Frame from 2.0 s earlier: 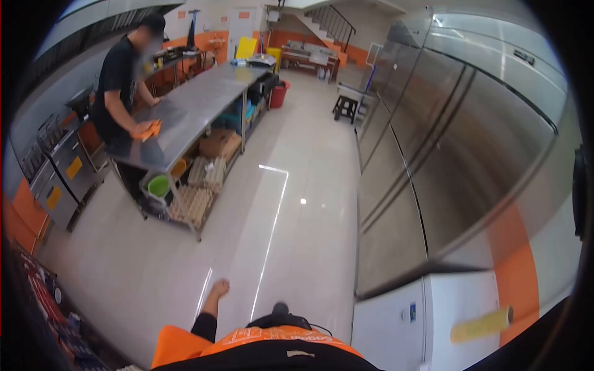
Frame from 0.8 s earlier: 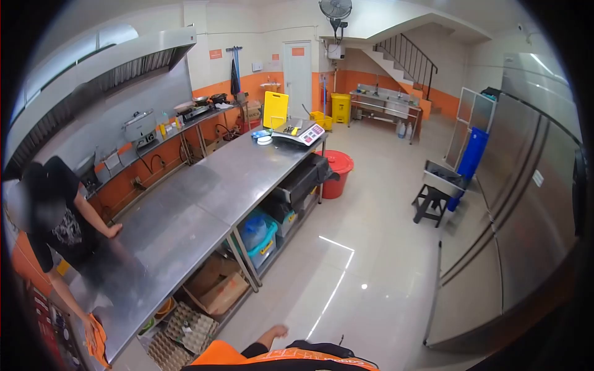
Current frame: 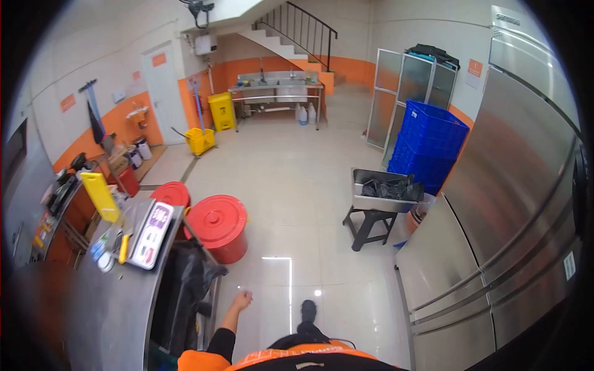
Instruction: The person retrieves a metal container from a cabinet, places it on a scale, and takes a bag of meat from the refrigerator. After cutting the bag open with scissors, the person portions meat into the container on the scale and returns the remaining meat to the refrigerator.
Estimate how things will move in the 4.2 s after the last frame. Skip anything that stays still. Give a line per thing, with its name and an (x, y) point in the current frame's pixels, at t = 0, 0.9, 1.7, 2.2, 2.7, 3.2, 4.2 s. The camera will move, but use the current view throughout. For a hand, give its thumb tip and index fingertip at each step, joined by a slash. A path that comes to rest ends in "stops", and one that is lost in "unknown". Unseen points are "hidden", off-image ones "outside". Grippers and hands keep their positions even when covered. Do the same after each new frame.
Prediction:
left hand: (249, 291)/(250, 293) (271, 165)/(269, 169) (358, 82)/(361, 85) (365, 75)/(367, 78) (375, 74)/(376, 75) (377, 70)/(377, 71) (391, 74)/(394, 77)
right hand: (356, 355)/(358, 359) (335, 209)/(333, 213) (351, 121)/(351, 123) (367, 138)/(365, 140) (384, 121)/(384, 123) (387, 117)/(386, 119) (432, 75)/(435, 73)

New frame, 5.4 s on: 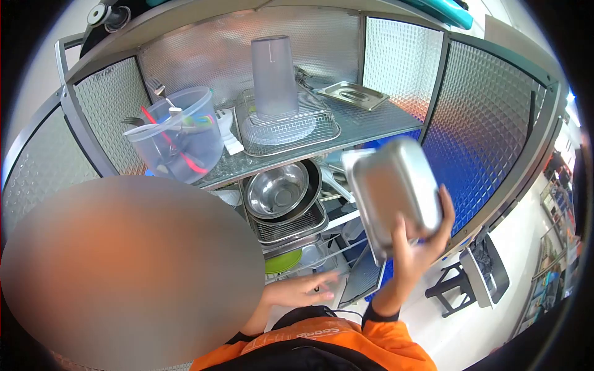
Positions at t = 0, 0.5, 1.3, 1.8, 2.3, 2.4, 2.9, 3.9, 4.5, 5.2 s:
small rectangular steel container: (394, 195) (314, 278) (235, 309) (249, 304) (252, 299) (252, 299) (251, 298) (241, 303) (245, 287) (251, 291)
steel tray stacked with wire rack, pan and bowl: (283, 201) (283, 201) (283, 201) (283, 201) (283, 202) (282, 202) (287, 210) (289, 228) (281, 214) (277, 205)
left hand: (330, 297)/(337, 269) (298, 281)/(300, 264) (211, 308)/(219, 297) (224, 301)/(234, 292) (229, 294)/(241, 288) (230, 294)/(241, 288) (229, 293)/(239, 286) (216, 298)/(221, 287) (219, 282)/(229, 274) (228, 289)/(239, 280)
right hand: (401, 217)/(442, 189) (341, 271)/(327, 274) (338, 202)/(340, 199) (305, 211)/(318, 195) (319, 214)/(328, 204) (320, 215)/(326, 205) (328, 230)/(325, 216) (330, 257)/(331, 240) (316, 234)/(318, 225) (315, 215)/(316, 206)

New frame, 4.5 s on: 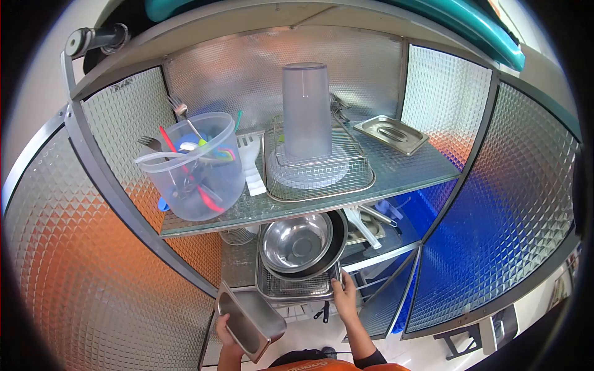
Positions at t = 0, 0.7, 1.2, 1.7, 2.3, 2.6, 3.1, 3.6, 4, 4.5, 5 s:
small rectangular steel container: (251, 321) (257, 326) (277, 332) (276, 360) (274, 359) (275, 357) (273, 355) (285, 348) (307, 351) outside hidden
steel tray stacked with wire rack, pan and bowl: (300, 253) (298, 242) (302, 241) (302, 239) (302, 239) (302, 239) (302, 239) (302, 239) (302, 239) (302, 239) hidden
left hand: (225, 314)/(237, 307) (233, 322)/(246, 314) (254, 330)/(267, 321) (256, 363)/(265, 350) (253, 363)/(262, 349) (255, 360)/(264, 347) (253, 359)/(262, 346) (265, 348)/(276, 338) (291, 343)/(304, 341) outside unknown
right hand: (333, 280)/(336, 269) (335, 259)/(338, 248) (346, 255)/(353, 248) (347, 226)/(355, 226) (348, 221)/(353, 220) (349, 209)/(348, 214) (361, 197)/(357, 204) (373, 223)/(368, 223) (366, 328)/(361, 322) outside unknown

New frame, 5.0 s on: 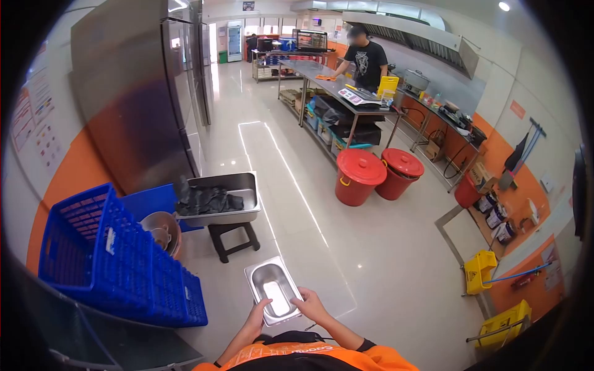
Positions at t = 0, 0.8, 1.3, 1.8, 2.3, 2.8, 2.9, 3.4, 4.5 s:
small rectangular steel container: (275, 290) (341, 149) (324, 115) (309, 96) (321, 86) (323, 86) (325, 84) (332, 84) (331, 84)
black-handled scissors: hidden hidden (362, 95) (362, 95) (356, 94) (357, 90) (358, 84) (392, 75) (392, 90)
left hand: (269, 300)/(272, 298) (331, 151)/(331, 152) (320, 118)/(319, 117) (306, 97)/(305, 97) (318, 86)/(318, 86) (320, 85)/(320, 86) (322, 84)/(322, 84) (328, 83)/(328, 84) (328, 84)/(328, 84)
right hand: (290, 300)/(287, 297) (342, 154)/(341, 154) (338, 110)/(338, 116) (342, 88)/(342, 91) (355, 87)/(356, 87) (356, 85)/(357, 83) (357, 79)/(358, 77) (384, 68)/(386, 67) (388, 84)/(390, 82)

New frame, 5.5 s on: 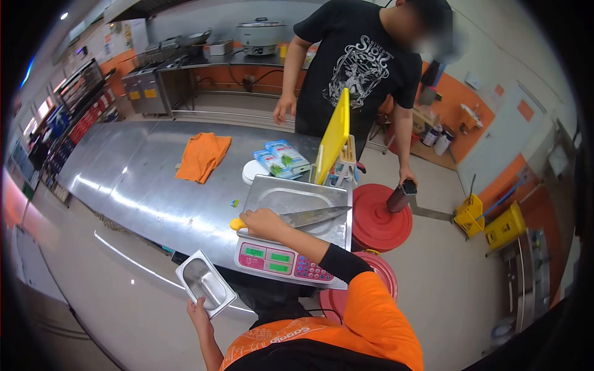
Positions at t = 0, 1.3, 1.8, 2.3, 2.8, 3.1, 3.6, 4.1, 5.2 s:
small rectangular steel container: (205, 284) (271, 244) (289, 247) (302, 242) (301, 242) (299, 244) (295, 248) (289, 245) (246, 222)
yellow-handled knife: (286, 220) (444, 226) (448, 222) (433, 255) (435, 264) (432, 261) (423, 256) (404, 264) (400, 266)
left hand: (202, 298)/(202, 296) (272, 259)/(267, 247) (298, 260)/(287, 251) (310, 253)/(302, 244) (308, 253)/(300, 244) (307, 255)/(298, 246) (302, 260)/(294, 250) (298, 258)/(288, 248) (239, 235)/(227, 225)
right hand: (248, 230)/(246, 219) (460, 218)/(458, 216) (458, 212)/(456, 211) (442, 245)/(439, 245) (444, 252)/(440, 254) (440, 251)/(436, 254) (422, 249)/(420, 253) (403, 260)/(402, 261) (336, 277)/(349, 255)

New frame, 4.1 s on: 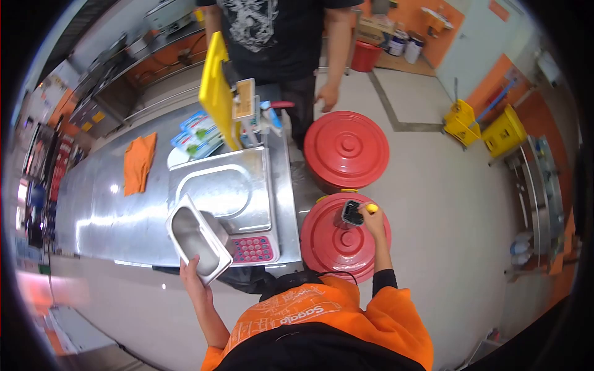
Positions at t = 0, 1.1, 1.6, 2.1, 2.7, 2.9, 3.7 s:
small rectangular steel container: (199, 238) (161, 227) (196, 191) (198, 198) stops
left hand: (195, 257)/(191, 246) (146, 249)/(141, 241) (184, 210)/(182, 206) (196, 228)/(196, 220) (176, 314)/(180, 305) (175, 339)/(177, 330) outside
right hand: (362, 207)/(362, 208) (266, 254)/(278, 225) (266, 253)/(276, 227) (267, 250)/(272, 234) (268, 247)/(269, 232) (268, 246)/(268, 233) (322, 252)/(323, 252)

